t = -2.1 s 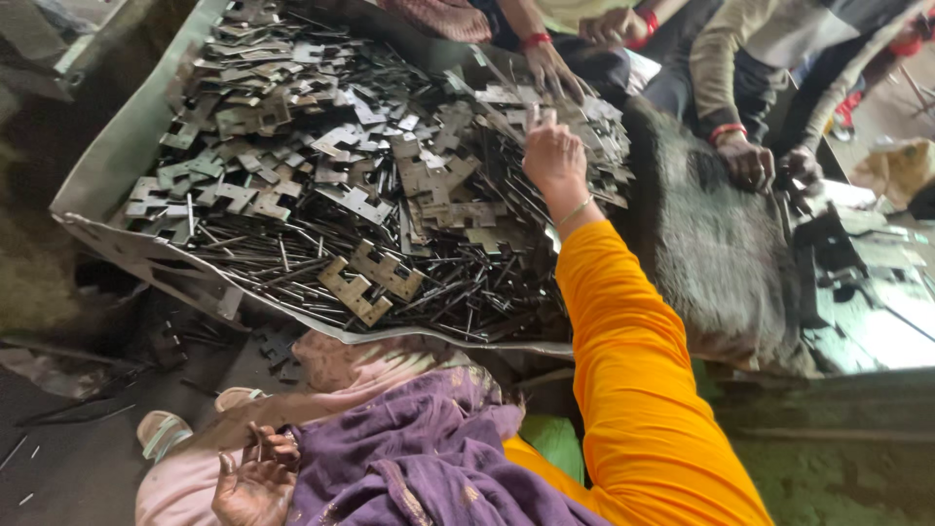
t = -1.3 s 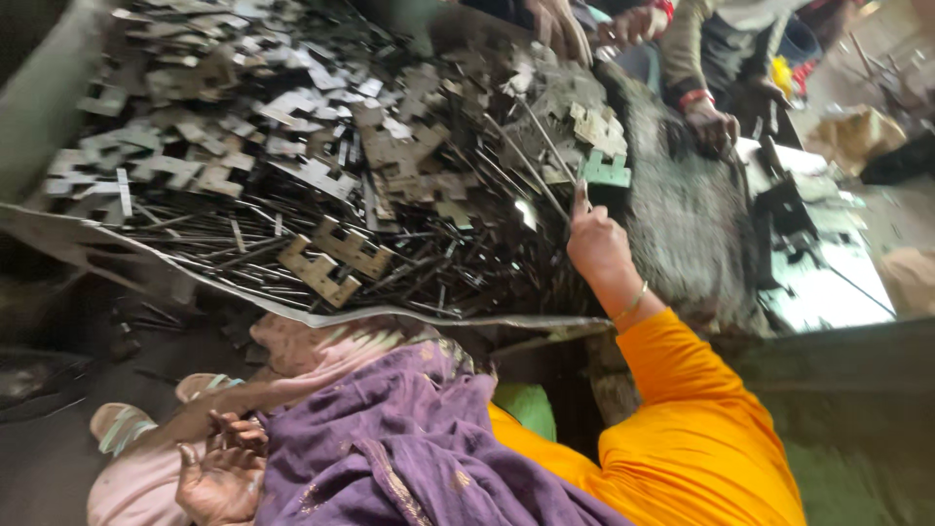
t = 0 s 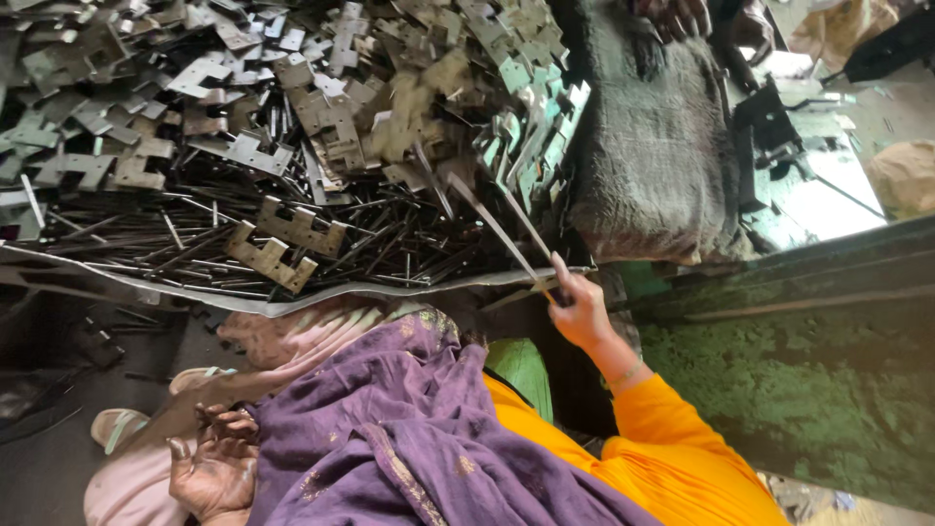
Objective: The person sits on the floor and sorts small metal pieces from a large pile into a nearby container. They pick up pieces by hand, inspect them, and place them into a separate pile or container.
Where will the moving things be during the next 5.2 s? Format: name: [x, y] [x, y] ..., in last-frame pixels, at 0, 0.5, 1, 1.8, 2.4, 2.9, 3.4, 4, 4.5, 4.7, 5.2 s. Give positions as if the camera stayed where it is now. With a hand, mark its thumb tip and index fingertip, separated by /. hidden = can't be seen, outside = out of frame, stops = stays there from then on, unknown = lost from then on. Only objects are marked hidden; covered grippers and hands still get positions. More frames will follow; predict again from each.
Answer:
long metal tongs: [514, 240] [508, 201] [510, 184] [309, 171] outside outside [122, 43] [260, 238] [270, 229] [177, 138] [107, 168]
left hand: [162, 441]/[199, 415] [160, 441]/[195, 408] [162, 455]/[188, 423] [157, 459]/[178, 429] [158, 436]/[175, 406] [155, 413]/[175, 383] [163, 421]/[182, 390] [154, 447]/[173, 416] [167, 446]/[185, 414] [176, 436]/[195, 406] [182, 409]/[209, 378]
right hand: [554, 303]/[553, 253] [536, 276]/[547, 238] [531, 257]/[547, 216] [354, 242]/[354, 202] [136, 68]/[168, 57] [141, 46]/[159, 39] [189, 117]/[187, 93] [333, 270]/[305, 224] [362, 269]/[325, 215] [274, 198]/[262, 152] [176, 216]/[165, 177]

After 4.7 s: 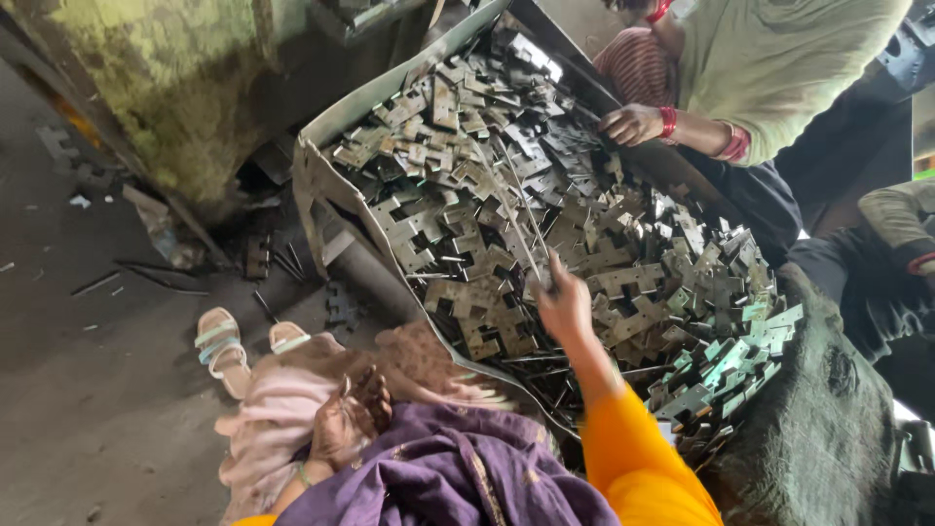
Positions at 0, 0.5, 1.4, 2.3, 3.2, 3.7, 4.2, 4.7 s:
long metal tongs: [519, 216] [452, 196] [512, 259] [447, 219] [492, 242] [458, 226] [370, 194] [389, 225]
left hand: [342, 376]/[370, 367] [367, 363]/[397, 358] [324, 363]/[352, 359] [309, 379]/[335, 370] [317, 383]/[345, 375] [317, 382]/[342, 372] [318, 372]/[353, 357] [304, 347]/[327, 336]
right hand: [535, 287]/[553, 257] [455, 246]/[469, 221] [531, 336]/[545, 299] [482, 280]/[484, 241] [510, 309]/[524, 270] [472, 288]/[491, 262] [395, 268]/[409, 224] [487, 326]/[494, 294]

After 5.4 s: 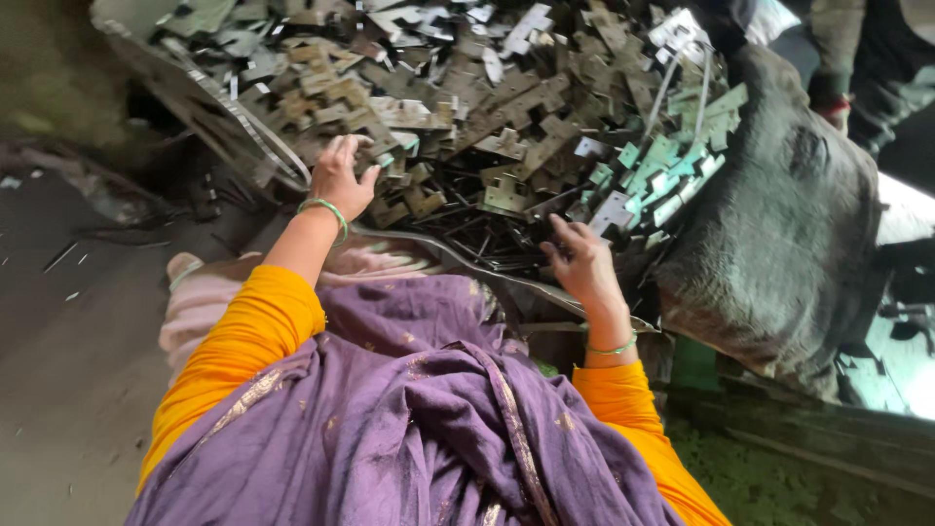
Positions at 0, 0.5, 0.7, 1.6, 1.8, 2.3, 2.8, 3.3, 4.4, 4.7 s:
notched metal hinge plate: [505, 194] [505, 194] [505, 204] [570, 218] [575, 238] [566, 244] [562, 232] [634, 215] [536, 262] [539, 262]
notched metal hinge plate: hidden hidden hidden [386, 159] [384, 163] [379, 166] [377, 163] [436, 206] [427, 201] [423, 232]
left hand: [377, 168]/[367, 145] [381, 170]/[387, 147] [383, 172]/[391, 149] [394, 204]/[409, 170] [395, 202]/[400, 181] [394, 197]/[403, 189] [372, 178]/[386, 164] [414, 188]/[419, 179] [426, 211]/[425, 207] [416, 261]/[421, 249]
right hand: [546, 248]/[552, 217] [519, 243]/[521, 210] [507, 237]/[507, 196] [541, 225]/[565, 187] [543, 239]/[572, 203] [542, 235]/[555, 223] [579, 243]/[592, 227] [618, 257]/[631, 234] [513, 296]/[524, 259] [518, 294]/[527, 258]

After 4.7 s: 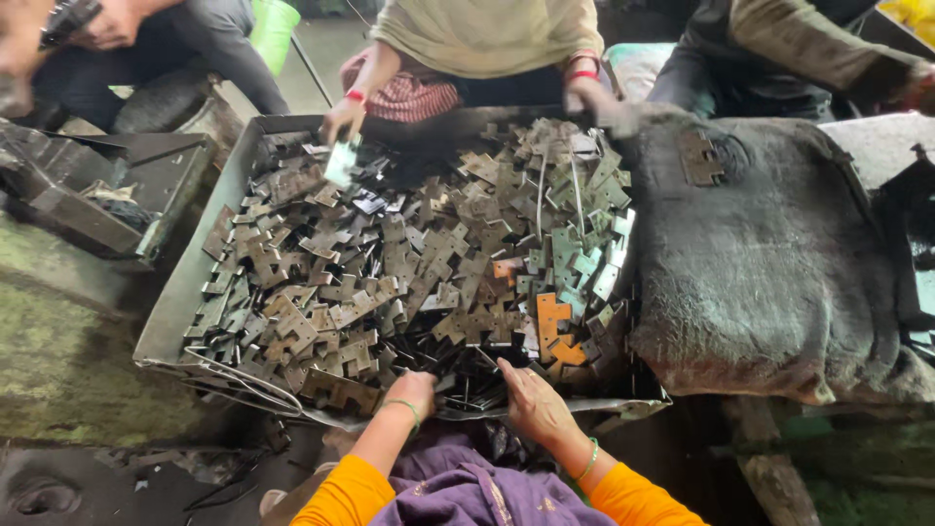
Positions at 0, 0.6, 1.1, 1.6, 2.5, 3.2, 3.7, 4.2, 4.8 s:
notched metal hinge plate: [492, 361] [496, 361] [506, 355] [491, 333] [699, 225] [668, 251] hidden hidden hidden
notched metal hinge plate: [413, 377] [447, 374] [375, 361] [393, 378] [699, 225] [659, 252] hidden hidden hidden
notched metal hinge plate: hidden hidden hidden hidden [348, 339] [327, 320] [363, 337] [418, 325] [395, 364]
notched metal hinge plate: hidden hidden hidden hidden hidden [451, 303] [469, 305] [485, 320] [455, 319]
left hand: [430, 402]/[433, 389] [452, 388]/[454, 375] [395, 358]/[396, 352] [399, 354]/[410, 339] [392, 351]/[390, 338] [342, 316]/[341, 307] [402, 303]/[417, 297] [451, 339]/[454, 333] [427, 336]/[429, 326]
right hand: [515, 392]/[503, 358] [519, 385]/[513, 356] [522, 373]/[522, 349] [507, 355]/[506, 329] [703, 247]/[709, 205] [495, 325]/[480, 296] [531, 310]/[525, 297] [541, 323]/[539, 311] [499, 340]/[495, 306]

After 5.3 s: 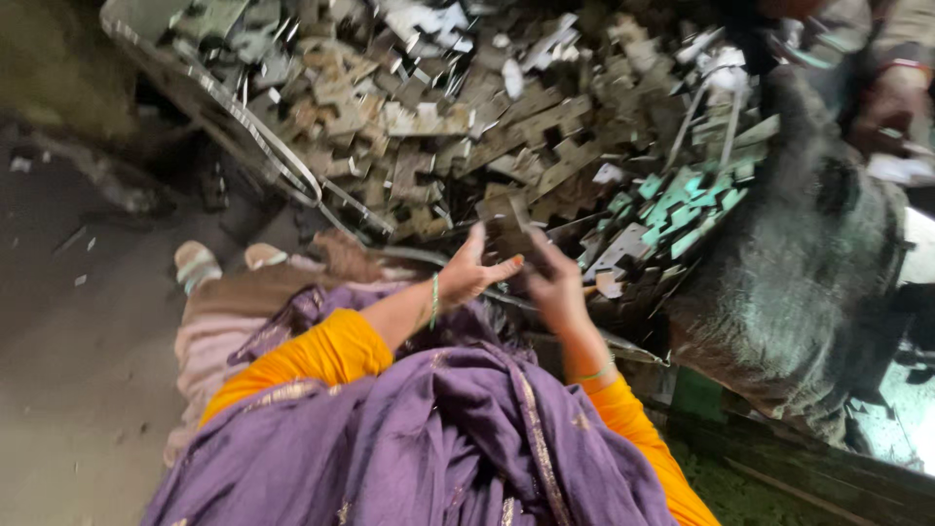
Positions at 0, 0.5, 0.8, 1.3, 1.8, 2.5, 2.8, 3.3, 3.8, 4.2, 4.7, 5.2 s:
notched metal hinge plate: [505, 231] [629, 248] [625, 239] [810, 262] [785, 297] stops
notched metal hinge plate: [511, 231] [636, 250] [635, 243] [810, 261] [798, 303] stops
notched metal hinge plate: hidden hidden [445, 186] [411, 194] [463, 212] [446, 185] [376, 193] [459, 227] [535, 244] [727, 280] [684, 279] [699, 282]
notched metal hinge plate: hidden hidden hidden hidden hidden [563, 159] [575, 205] [498, 260] [547, 245] [734, 284] [690, 282] [705, 286]
left hand: [514, 258]/[502, 223] [438, 194]/[438, 184] [443, 205]/[446, 184] [409, 211]/[419, 166] [467, 219]/[474, 212] [435, 202]/[438, 185] [390, 165]/[400, 164] [460, 211]/[494, 216] [495, 265]/[503, 229] [429, 190]/[448, 175] [348, 166]/[398, 171] [334, 151]/[395, 152]
right hand: [524, 268]/[524, 232] [630, 270]/[644, 234] [643, 271]/[653, 243] [794, 288]/[826, 254] [567, 194]/[561, 160] [557, 160]/[558, 154] [584, 202]/[586, 187] [499, 278]/[501, 250] [547, 271]/[559, 238] [724, 310]/[735, 285] [675, 302]/[681, 279] [694, 302]/[701, 279]

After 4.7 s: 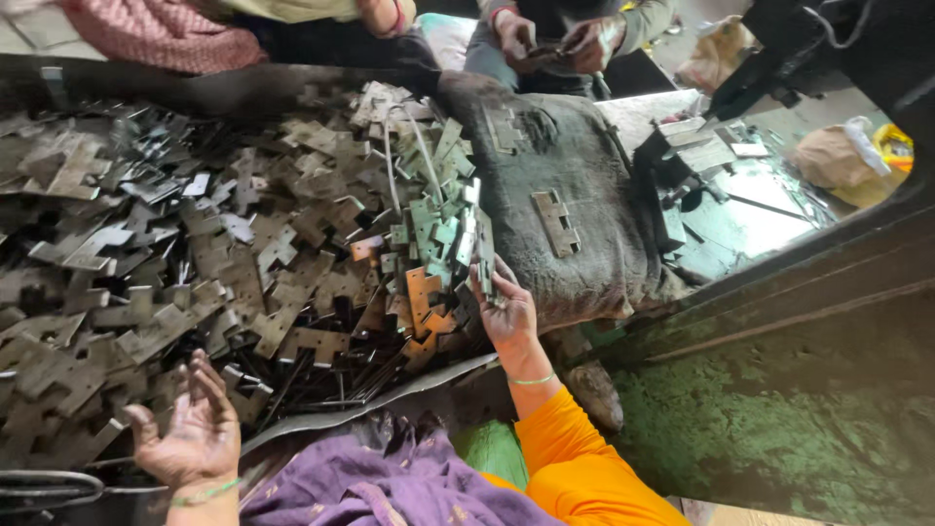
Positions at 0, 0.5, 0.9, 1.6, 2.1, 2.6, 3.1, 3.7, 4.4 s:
notched metal hinge plate: [484, 256] [494, 250] [498, 253] [495, 265] [487, 271] [504, 263] [624, 236] [598, 214] [598, 214]
notched metal hinge plate: [488, 256] [499, 250] [503, 253] [500, 265] [495, 270] [511, 262] [630, 235] [605, 212] [605, 212]
left hand: [118, 415]/[186, 369] [91, 414]/[169, 356] [96, 441]/[172, 386] [121, 444]/[176, 388] [98, 457]/[160, 406] [111, 446]/[141, 425] [92, 454]/[111, 435] [147, 385]/[121, 375] [274, 378]/[265, 371]
right hand: [494, 276]/[485, 256] [504, 266]/[496, 246] [510, 272]/[503, 250] [509, 275]/[504, 253] [501, 287]/[493, 265] [519, 277]/[516, 256] [610, 220]/[608, 201] [477, 245]/[464, 228] [310, 305]/[280, 286]

